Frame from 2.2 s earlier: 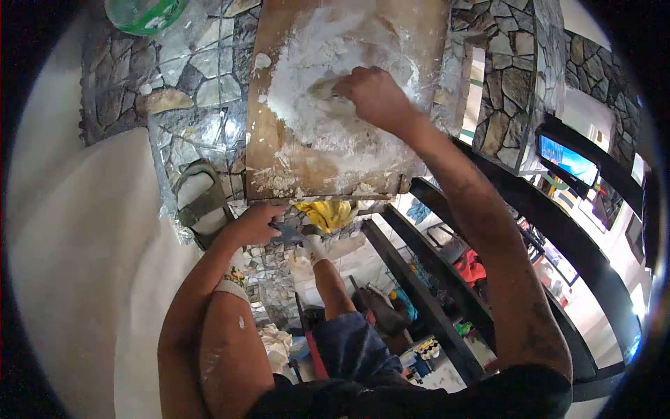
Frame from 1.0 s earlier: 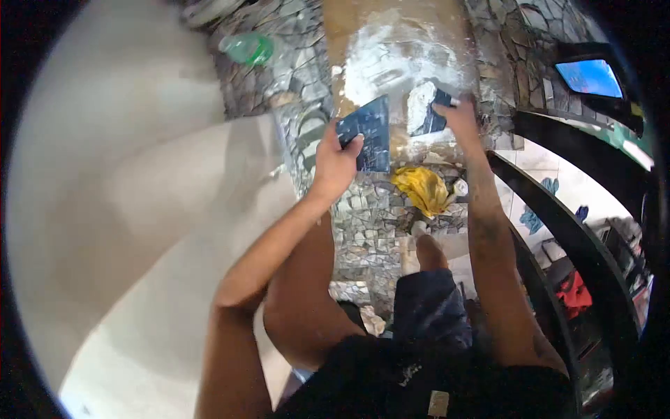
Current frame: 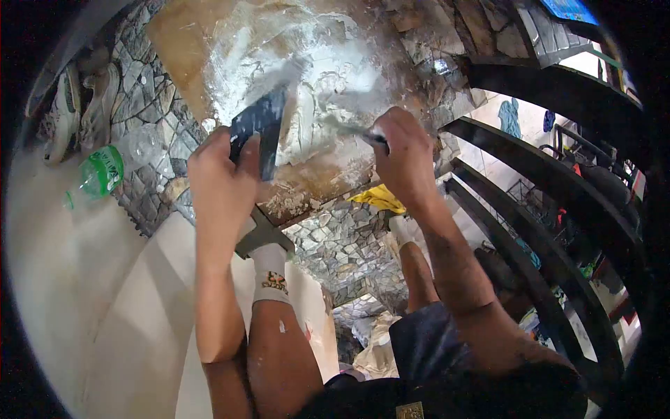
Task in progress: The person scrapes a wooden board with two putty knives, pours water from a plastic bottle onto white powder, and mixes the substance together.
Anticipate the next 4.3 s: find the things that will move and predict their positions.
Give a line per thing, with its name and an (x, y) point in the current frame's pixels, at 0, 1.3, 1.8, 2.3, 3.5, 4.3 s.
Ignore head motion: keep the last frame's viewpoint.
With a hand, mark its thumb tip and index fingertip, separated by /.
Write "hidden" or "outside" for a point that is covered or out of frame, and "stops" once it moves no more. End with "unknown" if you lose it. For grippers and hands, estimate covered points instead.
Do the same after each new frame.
dark blue metal putty knife: (260, 130) (246, 124) (271, 168) (267, 170) (264, 157) (263, 152)
dark blue metal putty knife: (354, 131) (343, 148) (333, 177) (334, 180) (319, 112) (377, 134)
left hand: (250, 140)/(244, 149) (240, 140)/(232, 138) (272, 203)/(263, 194) (270, 201)/(263, 195) (250, 182)/(242, 165) (252, 178)/(246, 167)
right hand: (376, 142)/(375, 132) (376, 158)/(363, 148) (378, 198)/(356, 179) (390, 194)/(358, 178) (345, 149)/(329, 144) (384, 150)/(363, 129)

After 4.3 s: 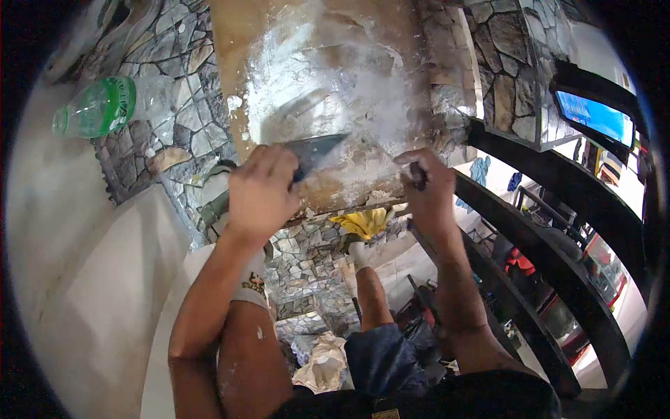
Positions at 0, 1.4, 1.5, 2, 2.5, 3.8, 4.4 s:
dark blue metal putty knife: (312, 151) (300, 262) (299, 260) (299, 260) (304, 256) stops
dark blue metal putty knife: (408, 168) (328, 116) (326, 116) (318, 125) (323, 137) (335, 123) (329, 92)
left hand: (290, 172)/(291, 160) (293, 265)/(295, 239) (294, 265)/(295, 241) (293, 262)/(294, 243) stops
right hand: (408, 182)/(401, 161) (348, 103)/(330, 81) (345, 109)/(324, 85) (347, 141)/(333, 129) (350, 148)/(333, 139) (354, 132)/(333, 125) (357, 98)/(336, 92)

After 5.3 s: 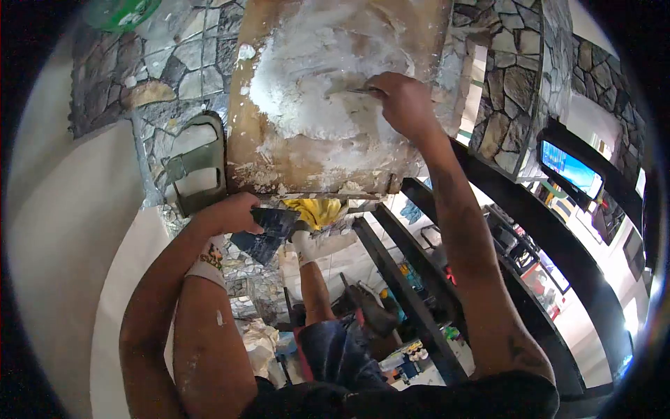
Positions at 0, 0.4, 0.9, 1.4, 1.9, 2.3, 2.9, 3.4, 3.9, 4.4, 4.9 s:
dark blue metal putty knife: (358, 91) (347, 100) (385, 53) (317, 21) (284, 74) (341, 112) (347, 29) (315, 14) (307, 24) (253, 71) (290, 91)
right hand: (382, 87)/(372, 80) (377, 109)/(367, 97) (395, 40)/(412, 41) (313, 12)/(317, 0) (291, 73)/(280, 59) (366, 140)/(352, 135) (347, 13)/(354, 8) outside (306, 10)/outside (254, 58)/(242, 52) (302, 114)/(298, 111)

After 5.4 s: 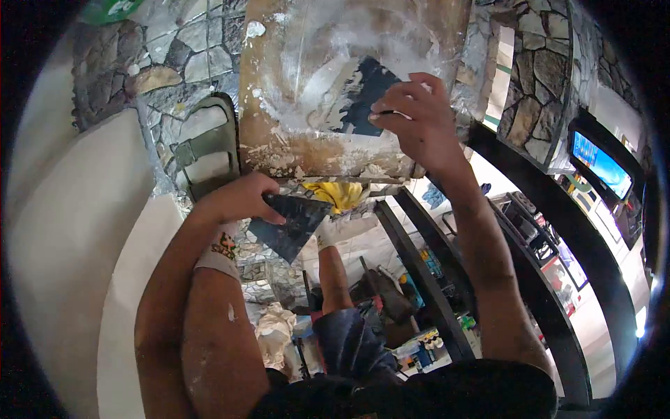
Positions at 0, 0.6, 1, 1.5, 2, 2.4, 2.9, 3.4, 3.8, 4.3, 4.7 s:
dark blue metal putty knife: (290, 225) (396, 112) (396, 100) (385, 98) (396, 120) (378, 89) (388, 82) (402, 111) (383, 67) (362, 110) (372, 118)
dark blue metal putty knife: (358, 98) (397, 125) (397, 123) (395, 129) (418, 109) (416, 99) (426, 122) (434, 123) (431, 131) (425, 137) (424, 126)
left hand: (279, 220)/(274, 202) (379, 130)/(367, 116) (386, 114)/(374, 108) (377, 106)/(368, 96) (388, 127)/(382, 121) (362, 100)/(361, 95) (367, 87)/(362, 79) (376, 108)/(377, 105) (362, 83)/(369, 68) (382, 161)/(383, 148) (371, 168)/(379, 152)
right hand: (396, 123)/(381, 119) (407, 123)/(426, 119) (396, 139)/(416, 125) (390, 150)/(412, 143) (425, 120)/(437, 120) (423, 117)/(433, 126) (430, 159)/(431, 148) (421, 180)/(425, 160) (440, 171)/(442, 163) (453, 173)/(454, 163) (455, 158)/(464, 139)

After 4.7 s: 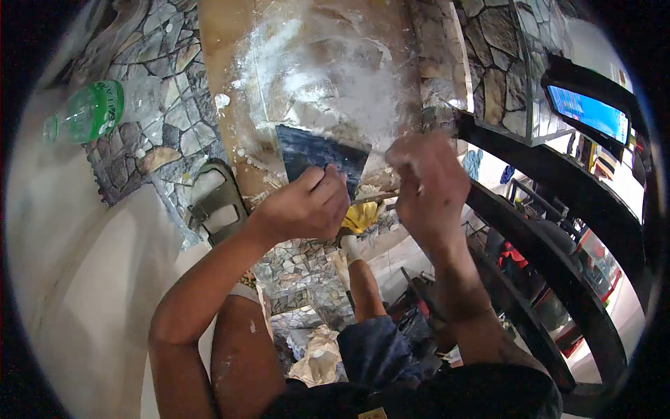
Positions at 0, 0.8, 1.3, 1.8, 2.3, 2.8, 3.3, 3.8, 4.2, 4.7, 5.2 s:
dark blue metal putty knife: (319, 157) (336, 161) (334, 180) (332, 134) (303, 133) (344, 139) (317, 138) (292, 139) (290, 141) (294, 161) hidden
dark blue metal putty knife: (356, 152) (354, 133) (368, 117) (356, 156) (383, 145) (360, 154) (364, 142) (390, 157) (328, 166) (375, 147) (377, 153)
left hand: (330, 200)/(333, 184) (338, 212)/(341, 199) (327, 207)/(323, 206) (327, 173)/(314, 161) (286, 146)/(273, 145) (327, 165)/(323, 158) (341, 137)/(333, 139) (286, 140)/(275, 137) (289, 158)/(281, 155) (274, 177)/(267, 173) (307, 162)/(305, 153)
right hand: (398, 170)/(392, 153) (387, 143)/(383, 125) (391, 120)/(410, 117) (351, 168)/(368, 162) (399, 176)/(391, 173) (366, 205)/(361, 191) (367, 194)/(361, 180) (413, 181)/(419, 172) (347, 212)/(342, 182) (395, 176)/(391, 175) (413, 176)/(405, 173)

